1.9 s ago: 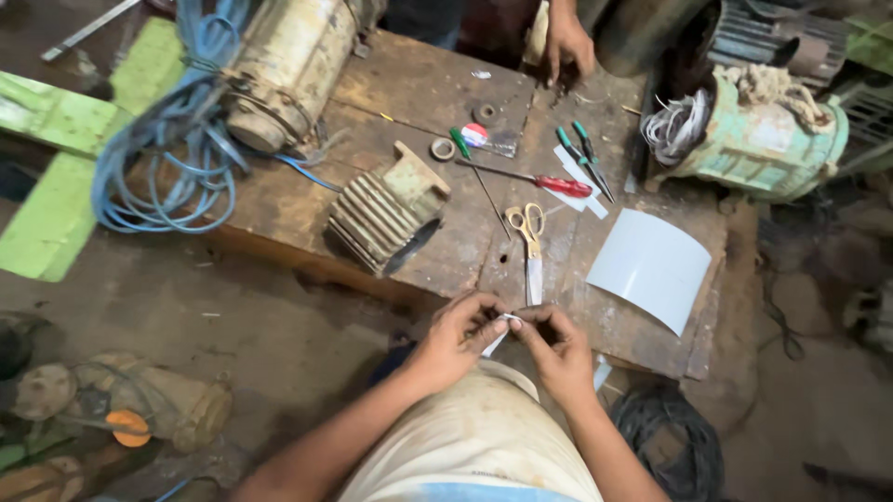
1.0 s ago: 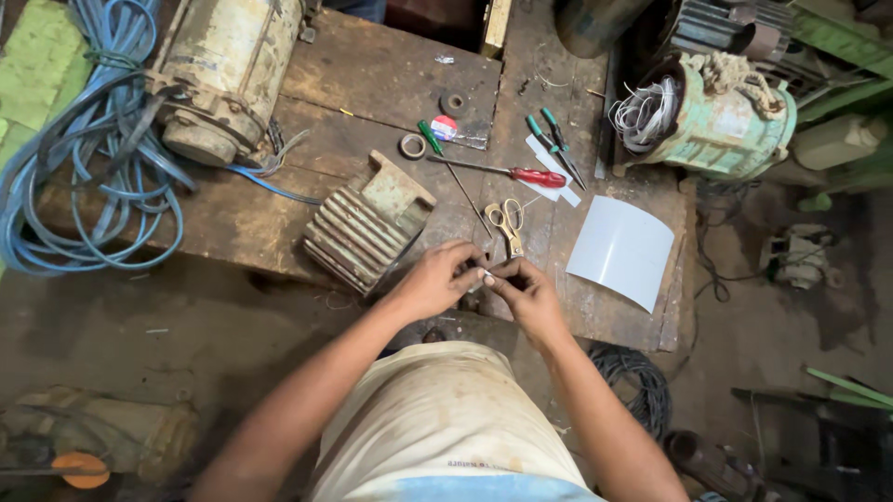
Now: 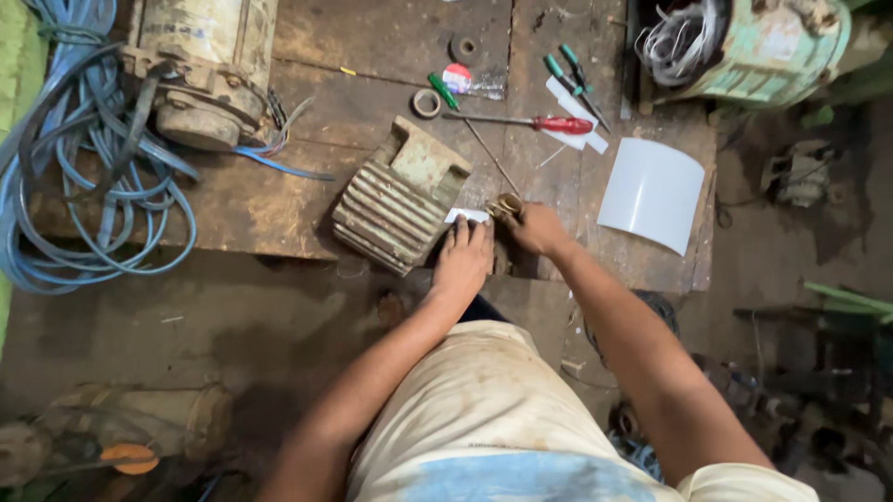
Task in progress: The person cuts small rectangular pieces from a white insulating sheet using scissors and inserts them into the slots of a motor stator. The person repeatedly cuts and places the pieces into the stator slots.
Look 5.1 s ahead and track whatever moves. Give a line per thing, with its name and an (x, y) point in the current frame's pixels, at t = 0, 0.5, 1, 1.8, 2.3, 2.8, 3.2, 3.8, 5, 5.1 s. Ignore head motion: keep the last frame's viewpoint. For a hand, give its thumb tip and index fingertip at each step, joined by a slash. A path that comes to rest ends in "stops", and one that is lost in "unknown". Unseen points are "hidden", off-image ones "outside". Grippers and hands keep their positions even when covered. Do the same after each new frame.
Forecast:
gold-handled scissors: (509, 213) (508, 213) (542, 245) (500, 234) (498, 225) (505, 194) (524, 187) (529, 194) stops
small white insulation strip: (467, 216) (466, 216) (508, 241) (456, 218) (462, 217) (446, 212) (506, 211) (451, 246) (424, 241) (422, 242)
left hand: (484, 247)/(486, 216) (487, 246)/(487, 231) (515, 270)/(507, 255) (476, 251)/(478, 229) (472, 256)/(479, 226) (480, 240)/(485, 228) (502, 214)/(505, 201) (406, 203)/(389, 177) (398, 202)/(373, 163) (398, 202)/(373, 163)
right hand: (493, 211)/(492, 198) (500, 211)/(496, 194) (513, 235)/(516, 231) (491, 222)/(497, 211) (486, 220)/(487, 210) (496, 187)/(508, 178) (509, 227)/(521, 195) (444, 250)/(448, 233) (412, 246)/(421, 236) (418, 252)/(427, 240)

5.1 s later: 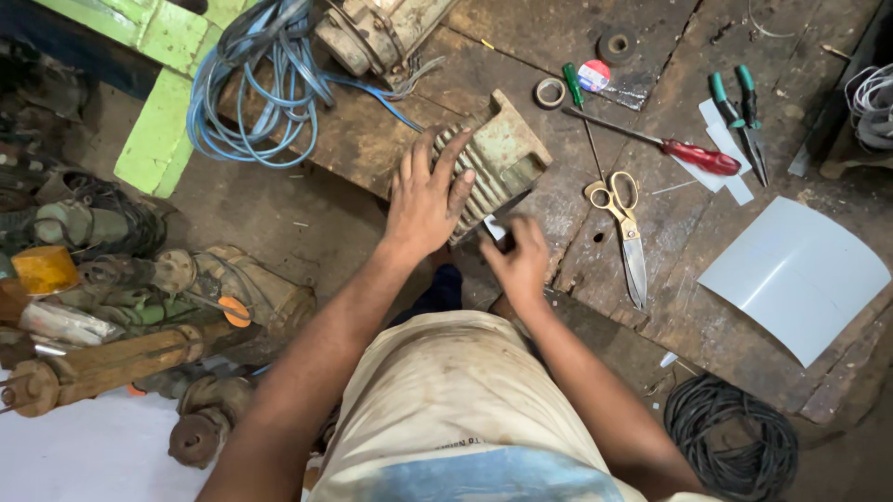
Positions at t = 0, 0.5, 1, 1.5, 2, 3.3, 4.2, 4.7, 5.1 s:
finned motor stator: (481, 167) (482, 165) (493, 185) (557, 203) (564, 214) (489, 177) (450, 149) stops
small white insulation strip: (731, 176) (731, 176) (731, 176) (731, 176) (731, 176) (731, 176) (731, 176) (732, 181) (591, 256)
left hand: (472, 175)/(464, 132) (468, 234)/(463, 138) (463, 222)/(438, 179) (474, 230)/(473, 224) (469, 237)/(476, 229) (444, 143)/(453, 154) (437, 115)/(420, 82) (380, 233)/(377, 216) (467, 274)/(469, 259)
right hand: (487, 236)/(499, 228) (486, 227)/(497, 225) (560, 177)/(529, 186) (596, 187)/(592, 183) (610, 201)/(605, 201) (503, 183)/(476, 170) (673, 235)/(684, 232) (725, 189)/(750, 189) (628, 259)/(654, 251)

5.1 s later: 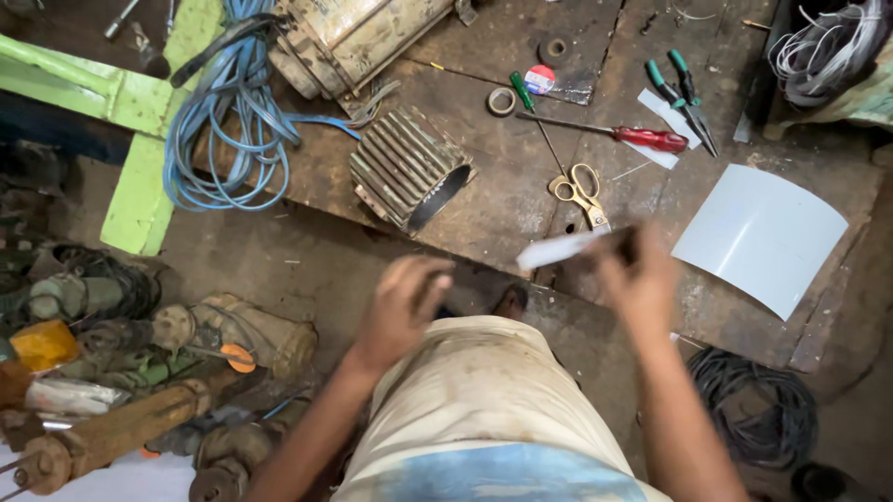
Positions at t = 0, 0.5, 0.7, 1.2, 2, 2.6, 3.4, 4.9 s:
gold-handled scissors: (592, 211) (592, 211) (592, 211) (592, 211) (592, 211) (592, 211) (592, 211) (573, 237)
small white insulation strip: (561, 248) (519, 289) (520, 294) (523, 296) (491, 270) (465, 272) (482, 292) (505, 212)
left hand: (443, 283)/(443, 268) (514, 287)/(514, 274) (516, 287)/(519, 274) (533, 283)/(534, 268) (487, 280)/(486, 245) (464, 270)/(467, 260) (484, 282)/(484, 275) (514, 245)/(524, 228)
right hand: (596, 245)/(619, 234) (535, 297)/(537, 285) (534, 310)/(539, 290) (545, 284)/(556, 276) (510, 268)/(513, 260) (478, 292)/(482, 275) (503, 290)/(507, 281) (547, 218)/(548, 199)

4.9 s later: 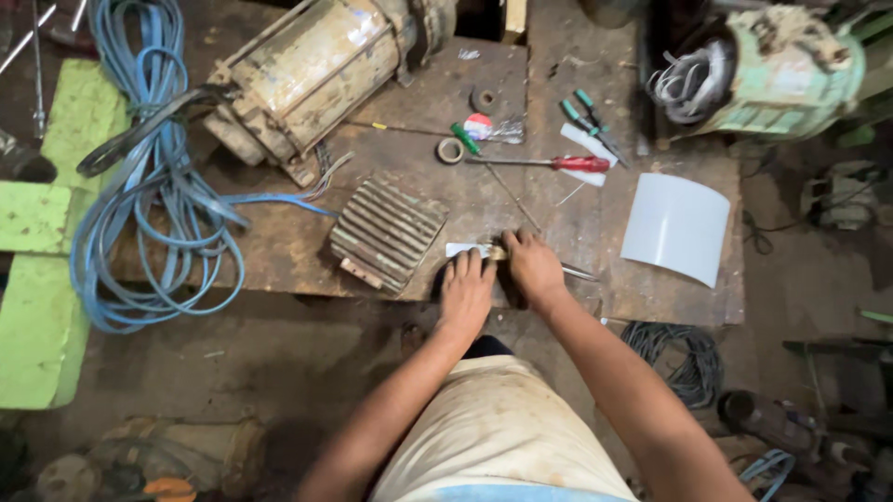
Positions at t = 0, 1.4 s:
left hand: (484, 279)/(488, 262) (479, 227)/(481, 215)
right hand: (509, 248)/(504, 232) (522, 235)/(517, 250)

